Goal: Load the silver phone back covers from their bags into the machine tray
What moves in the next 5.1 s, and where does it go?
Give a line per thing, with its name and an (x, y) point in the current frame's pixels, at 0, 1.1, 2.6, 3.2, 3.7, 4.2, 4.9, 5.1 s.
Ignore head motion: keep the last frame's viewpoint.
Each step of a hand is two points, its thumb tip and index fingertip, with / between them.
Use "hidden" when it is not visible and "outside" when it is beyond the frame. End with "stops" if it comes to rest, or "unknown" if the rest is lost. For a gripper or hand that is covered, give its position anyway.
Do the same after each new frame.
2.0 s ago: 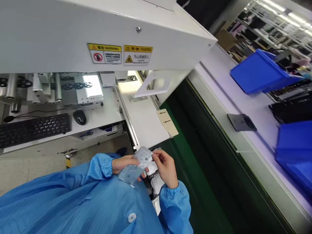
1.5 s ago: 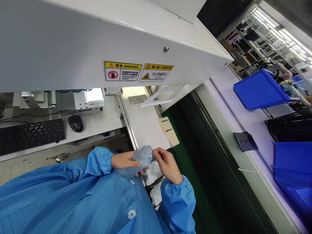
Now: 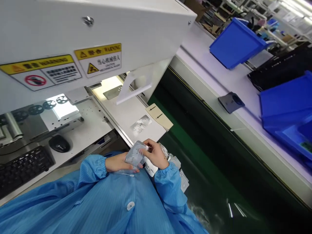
clear plastic bag with covers: (134, 159) (155, 175) hidden hidden hidden hidden hidden hidden
clear plastic bag with covers: hidden hidden (178, 193) (187, 202) (174, 193) (106, 166) (118, 154) (118, 153)
silver phone back cover: hidden hidden hidden hidden (191, 186) (144, 132) (142, 128) (145, 127)
left hand: (137, 167)/(142, 162) (157, 179)/(157, 166) (180, 180)/(183, 172) (200, 191)/(196, 191) (180, 196)/(179, 186) (112, 163)/(112, 157) (125, 151)/(126, 146) (125, 150)/(126, 145)
right hand: (139, 149)/(141, 147) (158, 174)/(159, 163) (183, 194)/(184, 196) (203, 199)/(192, 194) (192, 180)/(191, 179) (154, 125)/(157, 121) (136, 133)/(143, 125) (139, 132)/(144, 124)

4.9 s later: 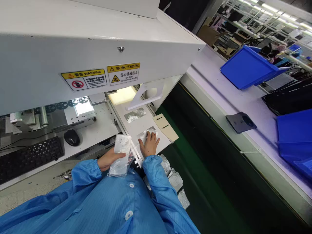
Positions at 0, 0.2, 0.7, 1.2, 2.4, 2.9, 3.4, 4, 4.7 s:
clear plastic bag with covers: (121, 155) (121, 154) (126, 153) (140, 162) (144, 170) (140, 175) (136, 167) (127, 166) (131, 165)
silver phone back cover: (147, 135) (149, 134) (150, 134) (139, 118) stops
silver phone back cover: hidden hidden hidden hidden hidden (143, 170) (141, 161) (151, 142) (151, 137)
left hand: (128, 154)/(130, 149) (128, 153)/(129, 149) (133, 153)/(134, 150) (143, 169)/(146, 167) (141, 179)/(145, 176) (132, 185)/(135, 187) (130, 179)/(133, 181) (125, 175)/(131, 168) (130, 171)/(136, 164)
right hand: (141, 139)/(148, 133) (144, 139)/(149, 132) (143, 138)/(150, 132) (146, 146)/(146, 147) (168, 161)/(168, 158) (152, 164)/(148, 164) (153, 147)/(151, 148) (159, 139)/(162, 136) (164, 159)/(166, 152)

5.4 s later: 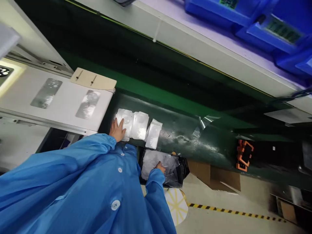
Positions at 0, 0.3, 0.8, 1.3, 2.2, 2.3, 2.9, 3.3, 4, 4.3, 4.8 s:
clear plastic bag with covers: (158, 162) (165, 161) hidden hidden hidden hidden hidden hidden hidden hidden hidden
clear plastic bag with covers: (154, 135) (154, 135) (159, 135) (162, 138) (139, 142) (130, 142) (55, 148) (59, 145) (72, 141) (93, 143) (99, 139)
silver phone back cover: hidden hidden hidden hidden (145, 130) (139, 128) (93, 103) (92, 100) (78, 101) stops
silver phone back cover: hidden hidden hidden hidden hidden hidden (30, 142) (37, 137) (57, 132) (84, 134) (113, 110)
left hand: (125, 128)/(123, 118) (127, 126)/(124, 117) (156, 136)/(153, 133) (158, 136)/(159, 133) (141, 140)/(146, 136) (132, 142)/(139, 137) (42, 143)/(56, 131) (45, 138)/(57, 128) (61, 139)/(77, 128) (88, 151)/(96, 152) (92, 145)/(101, 141)
right hand: (155, 156)/(157, 160) (162, 148)/(161, 150) (163, 139)/(161, 139) (167, 141)/(165, 139) (146, 123)/(149, 126) (140, 113)/(143, 116) (92, 93)/(95, 89) (81, 112)/(85, 103) (63, 104)/(65, 107) (79, 113)/(85, 120) (117, 98)/(118, 100)

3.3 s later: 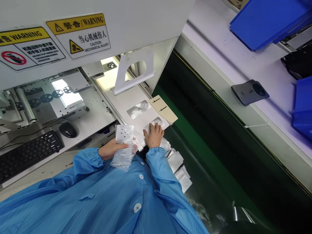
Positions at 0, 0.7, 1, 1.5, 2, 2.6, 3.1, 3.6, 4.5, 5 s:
clear plastic bag with covers: (124, 148) (134, 152) (149, 168) (149, 164) (146, 167) (174, 228) hidden hidden hidden hidden
silver phone back cover: (124, 138) (136, 144) (154, 162) (174, 151) (166, 153) hidden hidden hidden hidden hidden
clear plastic bag with covers: hidden hidden hidden hidden hidden (184, 190) (185, 192) (186, 195) (197, 207) (184, 193)
left hand: (130, 145)/(134, 138) (140, 154)/(146, 148) (149, 177)/(151, 181) (151, 172)/(154, 171) (156, 173)/(157, 161) (187, 190)/(184, 183) (183, 188)/(182, 181) (180, 186)/(181, 184) (204, 193)/(204, 188) (191, 189)/(192, 189)
right hand: (144, 129)/(150, 123) (154, 130)/(149, 129) (164, 148)/(161, 152) (186, 147)/(182, 146) (167, 156)/(170, 145) (174, 220)/(171, 229) (185, 194)/(185, 195) (183, 194)/(182, 194) (194, 205)/(192, 199) (199, 193)/(192, 191)

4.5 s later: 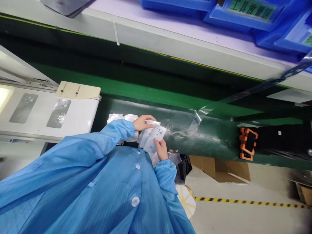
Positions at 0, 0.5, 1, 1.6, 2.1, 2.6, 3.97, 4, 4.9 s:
clear plastic bag with covers: (153, 140) (111, 144) (54, 155) (6, 168) (13, 158) (9, 162) (162, 164) (163, 165) hidden
silver phone back cover: hidden hidden (74, 136) (74, 111) (76, 114) (61, 115) stops
left hand: (154, 126)/(155, 122) (120, 136)/(129, 133) (72, 154)/(87, 145) (18, 159)/(37, 148) (31, 155)/(46, 144) (39, 163)/(52, 162) (153, 132)/(148, 126) (153, 131)/(148, 124) (144, 130)/(143, 126)
right hand: (155, 139)/(155, 137) (133, 132)/(132, 134) (62, 119)/(70, 121) (63, 120)/(68, 110) (70, 127)/(72, 117) (12, 143)/(21, 143) (165, 166)/(163, 167) (167, 167)/(166, 168) (155, 134)/(152, 132)

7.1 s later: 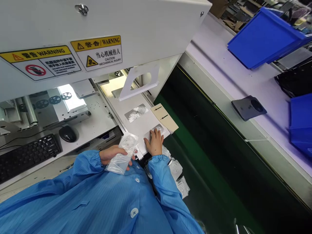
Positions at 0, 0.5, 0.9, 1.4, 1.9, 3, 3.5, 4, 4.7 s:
clear plastic bag with covers: (123, 154) (130, 158) (131, 169) (150, 178) hidden hidden hidden hidden hidden
silver phone back cover: (127, 146) (135, 149) (165, 151) (164, 160) hidden hidden hidden hidden hidden
clear plastic bag with covers: hidden hidden hidden hidden hidden (180, 200) (171, 195) (164, 184) (168, 197)
clear plastic bag with covers: hidden hidden hidden hidden hidden (191, 217) (189, 207) (186, 198) (188, 214)
left hand: (129, 154)/(137, 151) (135, 160)/(143, 157) (137, 173)/(142, 172) (157, 185)/(159, 173) (186, 202)/(184, 196) (188, 198)/(190, 188) (182, 188)/(182, 187) (176, 176)/(177, 181) (172, 203)/(176, 205)
right hand: (146, 138)/(151, 131) (148, 137)/(147, 134) (175, 143)/(172, 142) (166, 172)/(166, 163) unknown

